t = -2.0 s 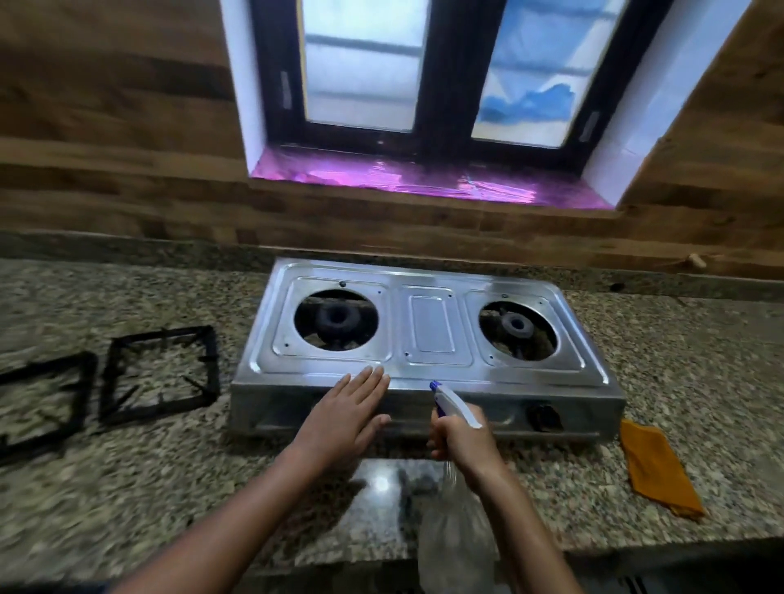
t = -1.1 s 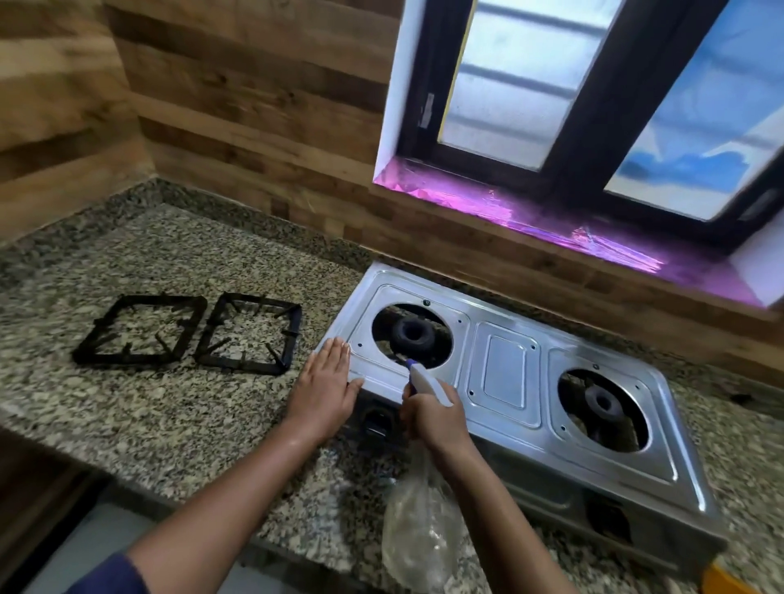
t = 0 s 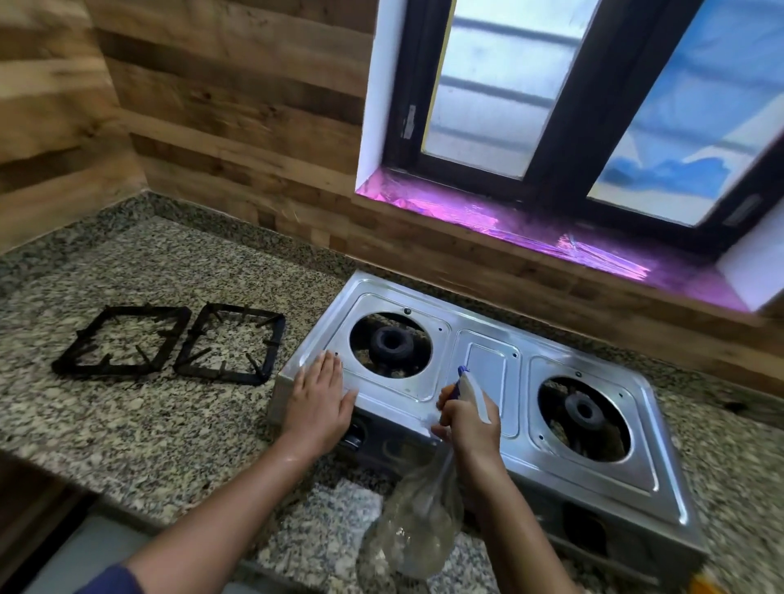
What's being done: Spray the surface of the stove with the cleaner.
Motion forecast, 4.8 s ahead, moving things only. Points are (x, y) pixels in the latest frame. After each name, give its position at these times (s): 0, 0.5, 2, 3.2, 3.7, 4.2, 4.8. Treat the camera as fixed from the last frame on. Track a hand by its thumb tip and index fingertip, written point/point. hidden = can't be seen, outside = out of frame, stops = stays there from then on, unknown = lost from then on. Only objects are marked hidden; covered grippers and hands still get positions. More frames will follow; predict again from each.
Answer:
clear spray bottle with white and blue trigger: (429, 492) (464, 531) outside outside outside (778, 535) (764, 525)
orange rag: (703, 587) (703, 587) (703, 587) (703, 587) (703, 587) (703, 587) outside
left hand: (355, 385)/(337, 351) (427, 416)/(420, 373) (490, 437)/(485, 398) (671, 514)/(650, 465) (724, 539)/(679, 477) (731, 541)/(678, 468) (715, 533)/(678, 469)
right hand: (448, 420)/(443, 407) (492, 449)/(494, 435) (582, 541)/(585, 522) outside outside outside outside

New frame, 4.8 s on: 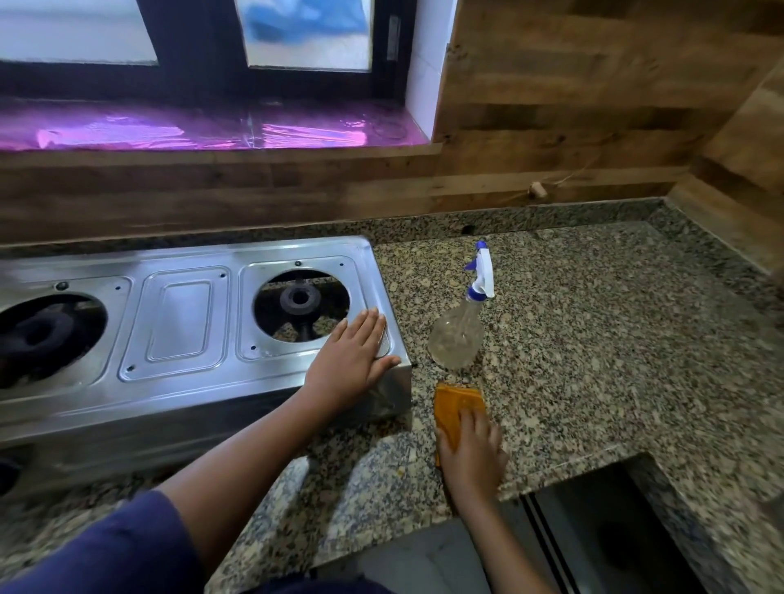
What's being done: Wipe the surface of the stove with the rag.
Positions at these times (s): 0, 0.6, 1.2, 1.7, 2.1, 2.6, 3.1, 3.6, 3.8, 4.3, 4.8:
orange rag: (459, 416) (429, 412) (307, 359) (382, 339) (276, 375) (354, 304) (325, 238) (297, 243) (332, 237) (297, 243) (320, 334)
left hand: (397, 354)/(382, 313) (325, 352)/(332, 316) (287, 354)/(294, 316) (270, 347)/(281, 315) (231, 302)/(252, 282) (251, 323)/(238, 297) stops
right hand: (437, 432)/(459, 411) (451, 393)/(449, 393) (302, 365)/(317, 331) (382, 346)/(395, 321) (220, 388)/(237, 334) (352, 308)/(371, 282) (317, 243)/(334, 225) (297, 247)/(304, 226) (328, 240)/(344, 223) (297, 249)/(307, 227) (317, 345)/(325, 318)

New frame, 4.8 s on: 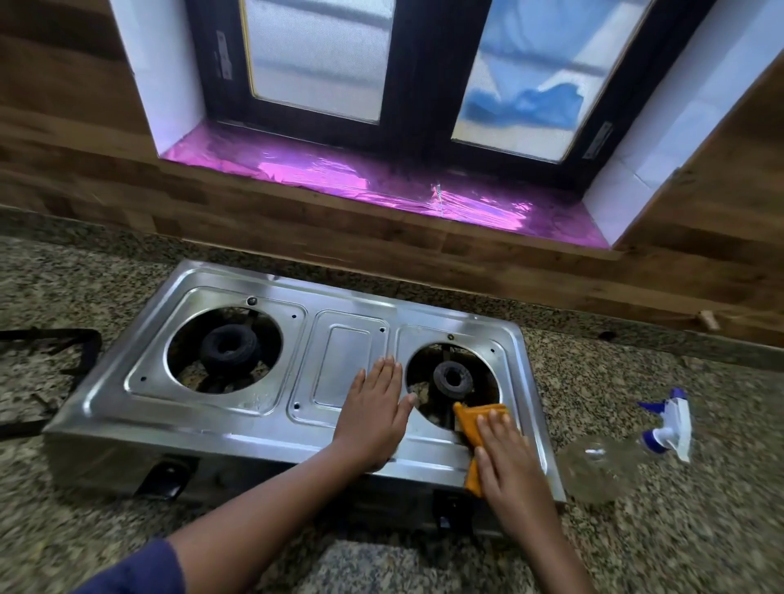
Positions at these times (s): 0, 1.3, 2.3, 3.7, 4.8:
orange rag: (480, 435) (431, 436) (420, 316) (304, 334) (368, 423)
left hand: (409, 392)/(398, 359) (382, 369)/(378, 348) (377, 399)/(375, 366) (295, 391)/(288, 345) (225, 428)/(231, 396)
right hand: (478, 449)/(479, 413) (458, 461)/(426, 428) (411, 321)/(418, 301) (278, 346)/(289, 310) (336, 411)/(361, 374)

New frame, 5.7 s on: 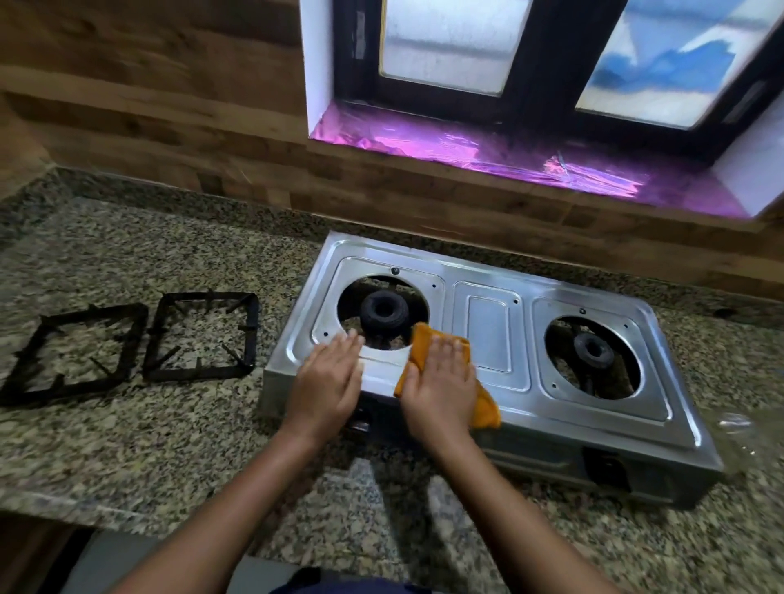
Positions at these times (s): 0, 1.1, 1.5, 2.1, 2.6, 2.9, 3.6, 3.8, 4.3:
orange rag: (443, 374) (304, 278) (296, 347) (301, 351) (308, 314) (320, 259) (421, 258) (365, 250) (416, 282)
left hand: (360, 363)/(360, 336) (235, 322)/(269, 316) (212, 329)/(267, 320) (211, 329)/(267, 319) (229, 311)/(278, 310) (319, 286)/(308, 273) (332, 301)/(322, 273) stops
right hand: (414, 361)/(441, 332) (298, 283)/(316, 256) (271, 371)/(272, 327) (277, 378)/(276, 334) (285, 322)/(291, 286) (314, 265)/(318, 239) (415, 257)/(435, 241) (349, 249)/(365, 228) (414, 306)/(412, 276)

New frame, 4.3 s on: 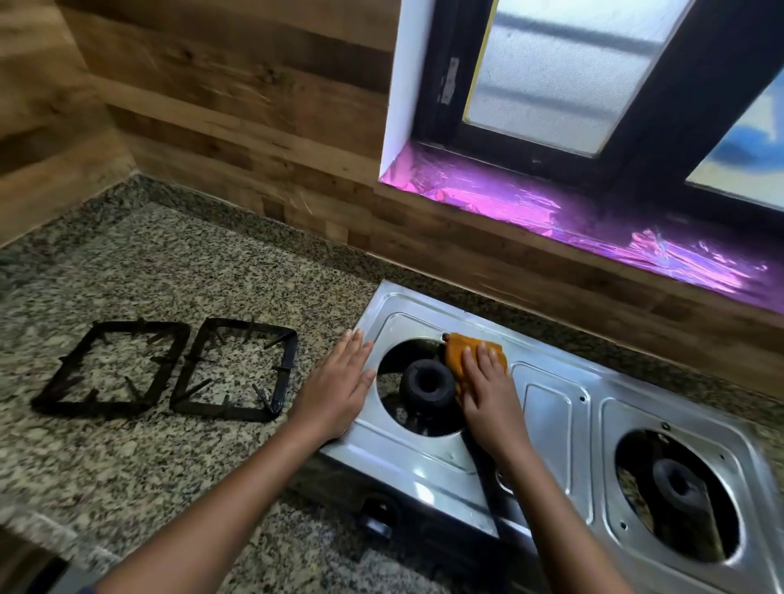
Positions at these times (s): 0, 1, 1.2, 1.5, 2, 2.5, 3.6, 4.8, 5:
orange rag: (470, 356) (420, 311) (390, 325) (372, 412) (485, 395) (392, 324) (370, 373) (479, 466) (534, 469)
left hand: (373, 367)/(369, 335) (348, 346)/(358, 325) (350, 343)/(358, 325) (349, 343)/(362, 327) (354, 349)/(365, 333) (359, 349)/(366, 332) (361, 352)/(364, 335) (369, 359)/(366, 338) (371, 359)/(370, 339)
right hand: (464, 385)/(466, 348) (395, 325)/(433, 303) (373, 342)/(395, 308) (383, 431)/(364, 398) (491, 429)/(457, 393) (408, 340)/(400, 328) (355, 388)/(373, 359) (477, 482)/(485, 428) (520, 476)/(550, 442)

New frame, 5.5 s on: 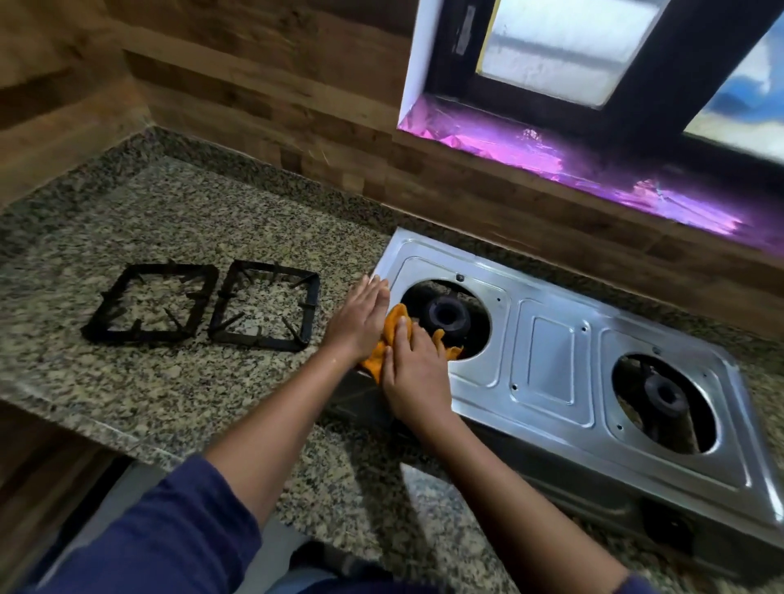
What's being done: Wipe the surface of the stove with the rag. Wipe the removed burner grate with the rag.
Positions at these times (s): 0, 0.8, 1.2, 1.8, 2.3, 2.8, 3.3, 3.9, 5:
orange rag: (398, 340) (388, 370) (381, 305) (519, 327) (390, 266) (235, 328) (238, 337) (259, 328) (276, 335)
black square burner grate: (266, 305) (266, 305) (266, 305) (266, 305) (266, 305) (266, 305) (274, 311) (259, 307) (235, 338)
left hand: (386, 289)/(385, 278) (368, 309)/(377, 297) (355, 297)/(366, 293) (387, 336)/(377, 300) (368, 342)/(367, 311) (206, 329)/(201, 328) (230, 316)/(227, 331) (217, 295)/(218, 313) (182, 287)/(178, 311)
right hand: (390, 346)/(406, 318) (367, 387)/(374, 345) (363, 318)/(381, 290) (507, 332)/(520, 307) (404, 295)/(384, 262) (242, 323)/(241, 302) (216, 363)/(224, 335) (252, 359)/(257, 324) (289, 307)/(292, 311)

